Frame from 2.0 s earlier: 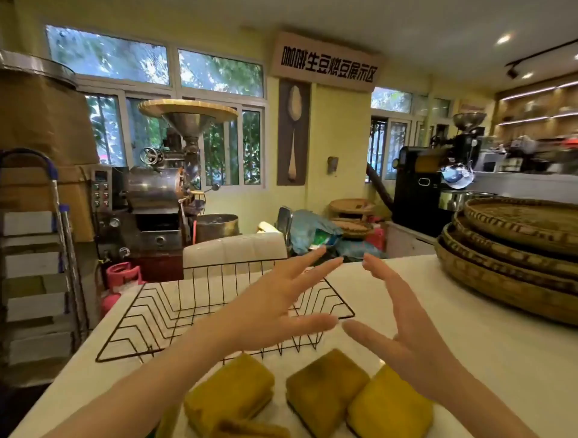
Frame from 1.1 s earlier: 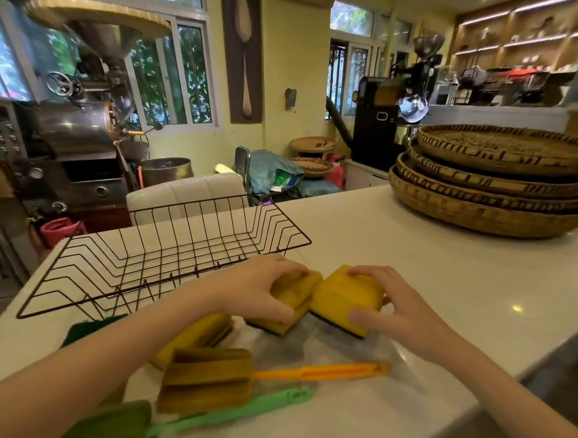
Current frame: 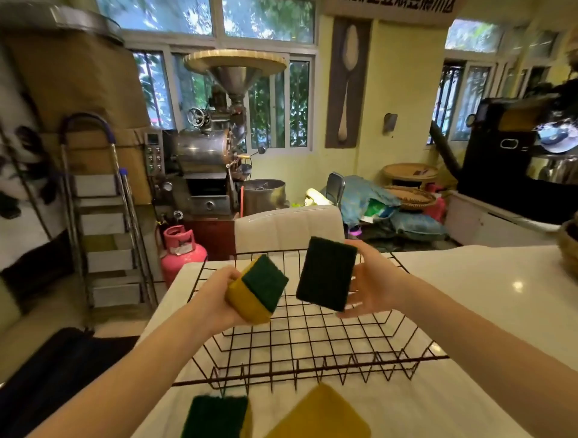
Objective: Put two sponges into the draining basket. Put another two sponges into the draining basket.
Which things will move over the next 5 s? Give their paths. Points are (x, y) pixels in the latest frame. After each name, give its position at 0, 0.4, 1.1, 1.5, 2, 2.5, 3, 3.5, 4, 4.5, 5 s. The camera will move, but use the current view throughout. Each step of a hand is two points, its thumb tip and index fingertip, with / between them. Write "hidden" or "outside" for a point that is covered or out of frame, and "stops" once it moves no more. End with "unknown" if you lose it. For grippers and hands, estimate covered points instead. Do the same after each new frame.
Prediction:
yellow sponge with green scouring pad: (257, 289) (254, 298) (256, 303) (253, 300) (247, 304) stops
yellow sponge with dark green scouring pad: (327, 274) (294, 295) (296, 296) (291, 297) (283, 300) (285, 307) stops
yellow sponge with green scouring pad: (218, 421) (218, 421) (218, 421) (218, 421) (218, 421) (218, 421) (218, 421) (217, 432) outside (261, 434) outside
yellow sponge with green scouring pad: (321, 418) (321, 418) (321, 418) (321, 418) (321, 418) (321, 418) (321, 418) (318, 423) (349, 403) (351, 413) (372, 402)
left hand: (248, 280)/(255, 278) (248, 294)/(251, 289) (255, 291)/(252, 285) (258, 310)/(258, 287) (250, 316)/(252, 287) (253, 296)/(260, 272) outside/(275, 394) outside outside outside/(294, 425) outside
right hand: (339, 245)/(326, 276) (300, 276)/(307, 297) (298, 282)/(306, 287) (293, 287)/(300, 281) (288, 292)/(291, 275) (291, 287)/(288, 264) outside/(291, 423) outside (362, 401)/(360, 412) outside/(343, 403) outside/(373, 400)

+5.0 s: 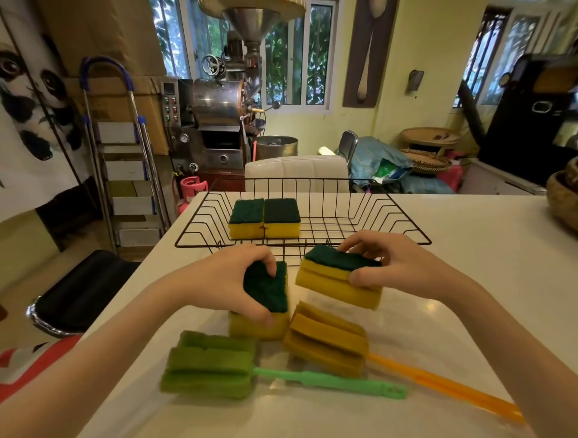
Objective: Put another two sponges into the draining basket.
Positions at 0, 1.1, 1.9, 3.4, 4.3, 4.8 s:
yellow sponge with green scouring pad: (262, 298) (326, 207) (315, 222) (314, 215) stops
yellow sponge with green scouring pad: (340, 275) (358, 188) (348, 221) (342, 214) (346, 217) (346, 217)
left hand: (274, 320)/(282, 277) (338, 214)/(342, 180) (325, 227)/(329, 202) (286, 234)/(310, 203) (329, 202)/(329, 174) (375, 279)/(385, 197)
right hand: (346, 277)/(335, 254) (350, 173)/(372, 163) (328, 210)/(348, 200) (319, 222)/(310, 201) (324, 209)/(326, 166) (364, 269)/(371, 202)

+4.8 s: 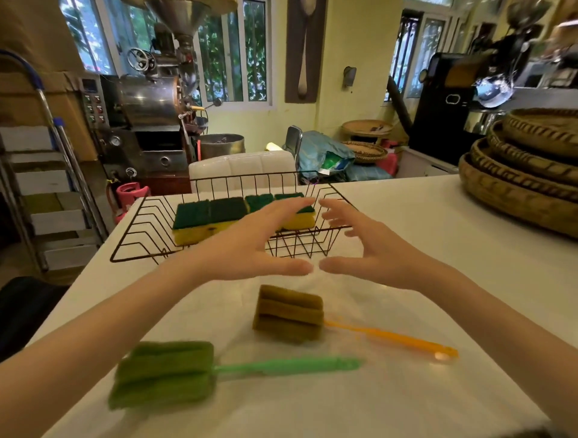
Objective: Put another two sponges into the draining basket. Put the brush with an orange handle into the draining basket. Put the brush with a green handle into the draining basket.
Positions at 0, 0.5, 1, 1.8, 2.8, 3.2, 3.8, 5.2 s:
sponge brush with orange handle: (328, 323) (328, 323) (326, 305) (241, 203) (230, 240) (234, 235) stops
sponge brush with green handle: (219, 369) (219, 369) (219, 369) (219, 369) (219, 369) (219, 369) (219, 369) (257, 214)
left hand: (322, 269)/(324, 190) (322, 356)/(343, 288) (314, 329)/(328, 281) (228, 217)/(232, 184) (216, 234)/(218, 233) (216, 231)/(223, 215) (199, 323)/(205, 228) (238, 210)/(232, 158)
right hand: (313, 260)/(314, 196) (385, 372)/(349, 310) (384, 330)/(364, 316) (275, 206)/(272, 196) (262, 239)/(259, 242) (253, 221)/(242, 207) (244, 357)/(190, 255) (281, 219)/(263, 218)

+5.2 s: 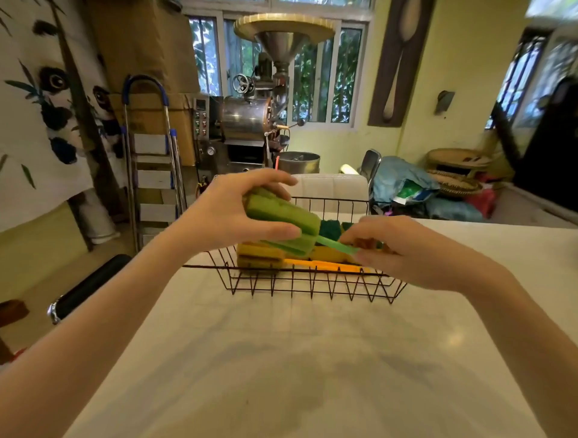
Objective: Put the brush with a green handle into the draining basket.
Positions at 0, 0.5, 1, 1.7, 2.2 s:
sponge brush with green handle: (321, 240) (378, 170) (371, 200) (343, 255) (337, 280)
left hand: (302, 236)/(305, 181) (317, 172)/(342, 182) (310, 231)/(323, 229) (286, 257)/(302, 257) (288, 264)/(298, 274)
right hand: (346, 251)/(327, 246) (357, 195)/(355, 184) (345, 225)/(342, 217) (365, 263)/(358, 236) (361, 268)/(359, 263)

